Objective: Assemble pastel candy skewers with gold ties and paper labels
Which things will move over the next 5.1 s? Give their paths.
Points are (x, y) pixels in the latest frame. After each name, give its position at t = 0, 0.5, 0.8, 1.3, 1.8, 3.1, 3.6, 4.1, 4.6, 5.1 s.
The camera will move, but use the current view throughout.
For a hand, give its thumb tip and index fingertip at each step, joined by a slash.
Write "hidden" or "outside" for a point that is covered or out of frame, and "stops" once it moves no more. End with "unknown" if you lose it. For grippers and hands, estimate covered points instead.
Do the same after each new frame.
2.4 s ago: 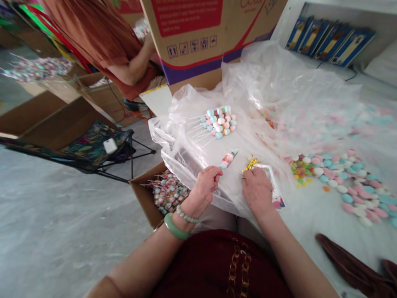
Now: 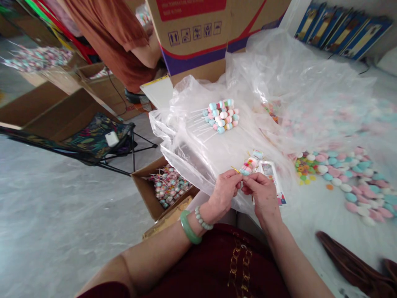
wrapped pastel candy skewer: (250, 165) (275, 206) (232, 218) (210, 199) (216, 194) hidden hidden hidden hidden hidden
clear printed candy sleeve: hidden hidden hidden hidden hidden (255, 177) (197, 155) (193, 159) (202, 150) (224, 151)
pastel candy skewer: hidden hidden hidden hidden hidden hidden (210, 98) (201, 104) (238, 166) (250, 174)
left hand: (244, 176)/(239, 182) (245, 209)/(245, 210) (233, 206)/(232, 217) (223, 165)/(237, 197) (204, 200)/(208, 193) (260, 166)/(260, 174) (201, 147)/(203, 155) (195, 153)/(197, 156) (202, 144)/(202, 144) (223, 149)/(227, 149)
right hand: (243, 177)/(245, 182) (247, 200)/(245, 193) (238, 208)/(237, 205) (231, 190)/(229, 187) (216, 192)/(217, 198) (255, 164)/(255, 170) (196, 106)/(197, 109) (191, 111)/(193, 109) (248, 194)/(245, 199) (263, 203)/(255, 203)

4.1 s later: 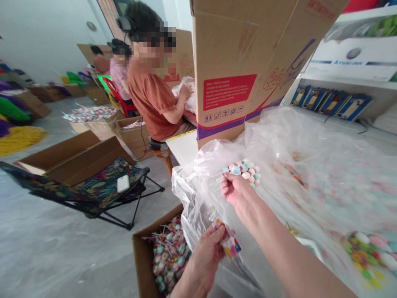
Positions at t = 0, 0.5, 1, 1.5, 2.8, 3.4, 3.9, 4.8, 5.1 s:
clear printed candy sleeve: (225, 234) (235, 222) (265, 229) (260, 226) (277, 240) (282, 236) (281, 230) (279, 232) (283, 234)
pastel candy skewer: (233, 169) (284, 253) (302, 268) (298, 266) (295, 268) (295, 273) (297, 273) (309, 281) (301, 276)
left hand: (228, 226)/(228, 228) (234, 213)/(235, 214) (263, 225)/(269, 228) (257, 219)/(258, 220) (284, 241)/(283, 244) (294, 249)/(291, 247) (293, 245)/(295, 249) (290, 245)/(296, 254) (298, 250)/(304, 261)
right hand: (223, 175)/(226, 175) outside outside outside outside outside outside outside outside

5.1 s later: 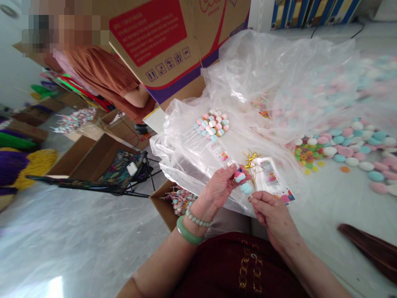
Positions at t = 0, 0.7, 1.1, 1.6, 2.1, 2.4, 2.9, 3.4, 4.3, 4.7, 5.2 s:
clear printed candy sleeve: (225, 157) (223, 154) (224, 156) (227, 156) (224, 156) (230, 156) (233, 150) (220, 158) (225, 157) (225, 159) (233, 162)
pastel candy skewer: (242, 180) (241, 182) (244, 181) (241, 176) (239, 180) (244, 178) (245, 170) (240, 175) (243, 178) (241, 176) (250, 183)
left hand: (236, 164)/(241, 170) (235, 163)/(239, 165) (239, 163)/(243, 169) (239, 168)/(238, 163) (232, 159)/(232, 165) (239, 162)/(241, 170) (242, 165)/(240, 153) (230, 156)/(225, 159) (236, 159)/(237, 163) (235, 160)/(239, 165) (246, 165)/(249, 170)
right hand: (251, 198)/(253, 203) (248, 206)/(248, 210) (257, 200)/(256, 206) (250, 195)/(251, 205) (254, 197)/(253, 204) (254, 195)/(256, 204) (254, 191)/(258, 198) (255, 191)/(254, 196) (255, 194)/(257, 202) (252, 194)/(253, 198) (252, 180)/(252, 185)

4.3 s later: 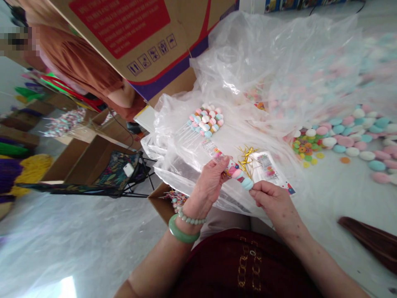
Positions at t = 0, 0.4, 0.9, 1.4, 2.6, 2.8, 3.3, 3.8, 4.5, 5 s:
clear printed candy sleeve: (218, 155) (219, 157) (227, 159) (229, 157) (222, 147) (224, 148) (217, 149) (217, 152) stops
pastel candy skewer: (239, 175) (237, 174) (247, 180) (246, 177) (230, 162) (231, 163) (229, 163) (226, 164) (228, 168) (230, 170)
left hand: (230, 156)/(232, 161) (230, 158)/(234, 163) (241, 163)/(245, 168) (244, 162)/(247, 168) (236, 160)/(234, 156) (235, 160)/(235, 158) (219, 142)/(224, 141) (211, 139)/(215, 145) (215, 141)/(225, 144) (215, 142)/(222, 145)
right hand: (252, 192)/(254, 200) (249, 192)/(251, 196) (248, 177)/(249, 182) (252, 178)/(251, 178) (241, 185)/(237, 188) (239, 184)/(237, 188) (242, 183)/(240, 185) (240, 185)/(239, 193) (241, 195)/(243, 200) (246, 192)/(247, 201)

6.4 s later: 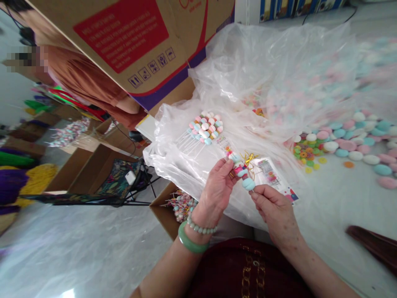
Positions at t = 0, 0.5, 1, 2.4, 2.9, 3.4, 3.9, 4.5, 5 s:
clear printed candy sleeve: (230, 154) (225, 155) (220, 156) (226, 154) (227, 156) (221, 162) (221, 156) (221, 163) (225, 159)
left hand: (234, 161)/(235, 161) (235, 162)/(233, 160) (229, 156)/(234, 156) (234, 162)/(242, 161) (225, 153)/(232, 153) (232, 160)/(228, 163) (231, 158)/(233, 158) (231, 159)/(229, 160) (236, 160)/(236, 165)
right hand: (253, 193)/(252, 201) (248, 196)/(250, 206) (249, 198)/(250, 206) (245, 200)/(245, 202) (250, 193)/(250, 201) (256, 197)/(251, 199) (249, 199)/(245, 203) (259, 201)/(251, 196) (252, 192)/(257, 202)

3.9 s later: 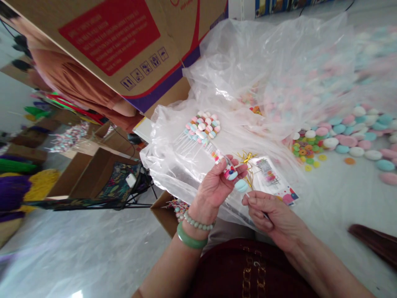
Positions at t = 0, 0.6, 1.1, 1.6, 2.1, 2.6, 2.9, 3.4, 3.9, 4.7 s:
clear printed candy sleeve: (218, 157) (218, 164) (221, 160) (232, 163) (222, 164) (229, 154) (222, 159) (230, 161) (228, 163) (226, 165)
pastel candy skewer: (231, 174) (234, 177) (236, 180) (247, 185) (240, 179) (239, 172) (233, 173) (237, 171) (235, 171) (234, 173)
left hand: (228, 159)/(230, 159) (228, 160)/(226, 160) (233, 161)/(234, 166) (245, 166)/(248, 169) (233, 162)/(237, 167) (236, 164)/(244, 168) (225, 159)/(230, 154) (239, 169)/(245, 166) (231, 162)/(241, 163) (231, 165)/(238, 164)
right hand: (247, 201)/(244, 205) (258, 202)/(250, 197) (251, 193)/(256, 203) (248, 187)/(253, 195) (252, 198)/(256, 205) (247, 191)/(252, 199) (248, 192)/(248, 197) (250, 191)/(251, 201) (254, 195)/(248, 179) (255, 194)/(246, 182)

